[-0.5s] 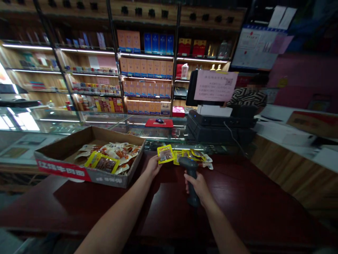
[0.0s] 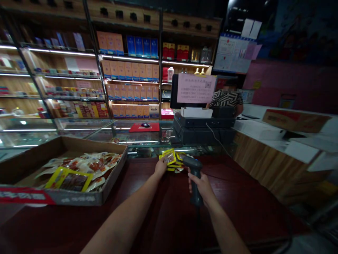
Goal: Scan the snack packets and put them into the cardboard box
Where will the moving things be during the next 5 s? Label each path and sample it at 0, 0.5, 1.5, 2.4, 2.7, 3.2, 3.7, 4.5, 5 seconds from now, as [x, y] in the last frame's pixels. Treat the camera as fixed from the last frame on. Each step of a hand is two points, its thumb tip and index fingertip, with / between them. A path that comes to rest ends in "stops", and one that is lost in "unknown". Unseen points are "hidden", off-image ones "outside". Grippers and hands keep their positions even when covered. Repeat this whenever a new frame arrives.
dark gray handheld barcode scanner: [195, 174] [192, 173] [147, 183] [159, 184] [157, 187] [149, 193] [148, 197] [175, 179] [205, 173]
yellow snack packet: [70, 181] [70, 181] [73, 182] [139, 180] [140, 179] [129, 173] [129, 173] [151, 163] [180, 155]
left hand: [169, 160]/[168, 157] [166, 159]/[166, 158] [66, 177]/[62, 175] [135, 167]/[135, 165] [140, 182]/[135, 183] [127, 176]/[124, 180] [126, 176]/[125, 179] [149, 162]/[146, 166] [175, 156]/[174, 156]
right hand: [188, 172]/[189, 171] [185, 171]/[186, 171] [137, 186]/[142, 182] [150, 184]/[155, 181] [148, 187]/[153, 184] [140, 196]/[144, 191] [138, 200]/[143, 196] [167, 178]/[170, 176] [197, 170]/[198, 170]

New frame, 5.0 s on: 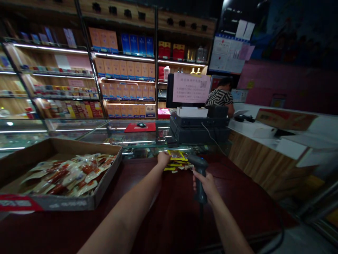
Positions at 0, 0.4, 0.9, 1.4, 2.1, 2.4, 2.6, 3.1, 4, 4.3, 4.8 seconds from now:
dark gray handheld barcode scanner: [200, 173] [190, 174] [150, 186] [141, 190] [146, 190] [144, 190] [142, 190] [140, 188] [181, 168] [179, 169] [150, 181]
yellow snack packet: [176, 155] [166, 159] stops
white and orange snack packet: hidden hidden hidden [57, 178] [92, 180] [115, 187] [112, 187] [112, 187] [154, 163] [152, 164] [143, 174]
left hand: [171, 156]/[170, 156] [164, 156]/[164, 157] [101, 160]/[102, 158] [63, 186]/[63, 177] [108, 168]/[112, 170] [127, 185]/[123, 182] [124, 183]/[121, 182] [125, 183]/[125, 182] [157, 164]/[154, 164] [154, 162]/[153, 163] [90, 161]/[79, 165]
right hand: [192, 170]/[193, 170] [182, 172]/[183, 171] [142, 187]/[146, 184] [131, 192]/[137, 187] [136, 191]/[141, 187] [134, 192]/[139, 187] [132, 192]/[137, 188] [131, 190]/[136, 188] [174, 166]/[176, 167] [172, 167]/[174, 167] [142, 179]/[145, 178]

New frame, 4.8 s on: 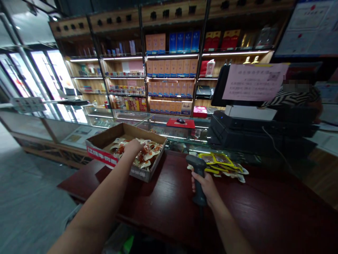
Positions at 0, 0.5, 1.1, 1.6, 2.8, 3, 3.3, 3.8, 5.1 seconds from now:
dark gray handheld barcode scanner: [199, 175] [191, 174] [200, 175] [198, 174] [238, 172] [231, 171] [204, 170] [187, 170] [188, 166]
white and orange snack packet: [143, 149] [141, 142] [174, 165] [173, 165] [195, 159] stops
white and orange snack packet: hidden hidden hidden hidden hidden hidden hidden [148, 147] [158, 151]
left hand: [147, 144]/[140, 145] [141, 138]/[140, 139] [171, 160]/[172, 161] [168, 160]/[169, 162] [193, 155]/[193, 153] [191, 150]/[190, 149] [170, 140]/[168, 139] [152, 148]/[146, 144] [160, 153]/[157, 150]
right hand: [192, 171]/[193, 171] [184, 171]/[186, 170] [193, 173]/[194, 172] [191, 173]/[192, 173] [228, 167]/[229, 167] [222, 166]/[222, 167] [197, 166]/[199, 167] [180, 168]/[182, 167] [180, 166]/[182, 164]

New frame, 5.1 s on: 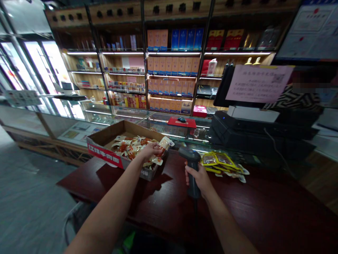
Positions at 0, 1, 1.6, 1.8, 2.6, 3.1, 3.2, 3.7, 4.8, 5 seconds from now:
dark gray handheld barcode scanner: [192, 166] [238, 174] [240, 175] [226, 173] [196, 173] [197, 173] [197, 173] [203, 171] [201, 173] [218, 173]
white and orange snack packet: [162, 150] [197, 152] [203, 157] [200, 156] [200, 156] [200, 156] [200, 156] hidden hidden hidden
white and orange snack packet: hidden hidden hidden hidden [155, 148] [157, 140] [156, 137] [173, 158] [170, 160] [183, 159]
left hand: [163, 153]/[160, 149] [201, 154]/[196, 151] [202, 154]/[199, 153] [190, 147]/[188, 146] [160, 152]/[155, 149] [155, 139]/[158, 139] [154, 137]/[159, 135] [169, 157]/[171, 155] [167, 161]/[169, 158] [180, 160]/[182, 157]
right hand: [185, 165]/[186, 164] [230, 169]/[230, 169] [232, 170]/[231, 170] [218, 168]/[218, 168] [189, 170]/[190, 169] [190, 171]/[192, 170] [190, 170]/[191, 169] [195, 169]/[196, 169] [195, 171]/[197, 171] [210, 170]/[211, 170]

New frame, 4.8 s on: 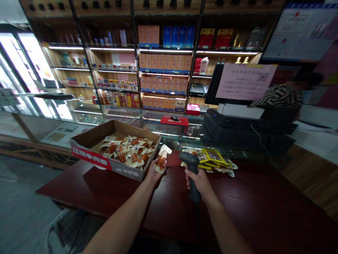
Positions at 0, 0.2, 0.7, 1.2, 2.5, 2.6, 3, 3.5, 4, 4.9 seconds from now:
dark gray handheld barcode scanner: [192, 171] [208, 170] [238, 172] [224, 171] [186, 171] [186, 172] [187, 173] [189, 173] [179, 182] [196, 177]
white and orange snack packet: [162, 159] [174, 158] [199, 152] [197, 154] [197, 154] [197, 154] [197, 154] [197, 154] [197, 154] hidden
white and orange snack packet: hidden hidden hidden hidden [146, 130] [144, 127] [154, 138] [166, 158] [160, 159] [171, 158]
left hand: [159, 160]/[161, 158] [172, 158]/[174, 155] [199, 151]/[198, 149] [189, 150]/[189, 148] [141, 134]/[140, 135] [140, 132]/[139, 133] [154, 144]/[155, 140] [162, 164]/[165, 161] [160, 164]/[162, 159] [167, 157]/[172, 158]
right hand: [185, 169]/[187, 169] [200, 167]/[202, 167] [228, 167]/[230, 168] [215, 167]/[216, 167] [180, 170]/[181, 169] [179, 171]/[181, 169] [180, 171]/[182, 169] [181, 171]/[183, 169] [172, 184]/[174, 181] [189, 177]/[190, 175]

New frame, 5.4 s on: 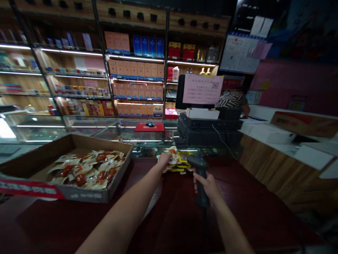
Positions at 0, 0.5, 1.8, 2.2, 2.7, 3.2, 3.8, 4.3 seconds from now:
dark gray handheld barcode scanner: [200, 175] [201, 175] [149, 187] [153, 185] [153, 182] [152, 181] [183, 169] [190, 170]
white and orange snack packet: hidden hidden [108, 164] [124, 159] [134, 176] [134, 176] [154, 160] [165, 157]
left hand: [173, 155]/[174, 155] [177, 154]/[176, 155] [109, 167]/[102, 164] [124, 158]/[121, 154] [135, 177]/[132, 172] [133, 177]/[132, 173] [156, 162]/[155, 161] [166, 157]/[164, 158]
right hand: [192, 172]/[194, 172] [194, 172]/[195, 172] [140, 189]/[145, 186] [144, 186]/[148, 183] [145, 183]/[149, 180] [144, 182]/[148, 181] [175, 168]/[178, 169] [183, 168]/[185, 168]

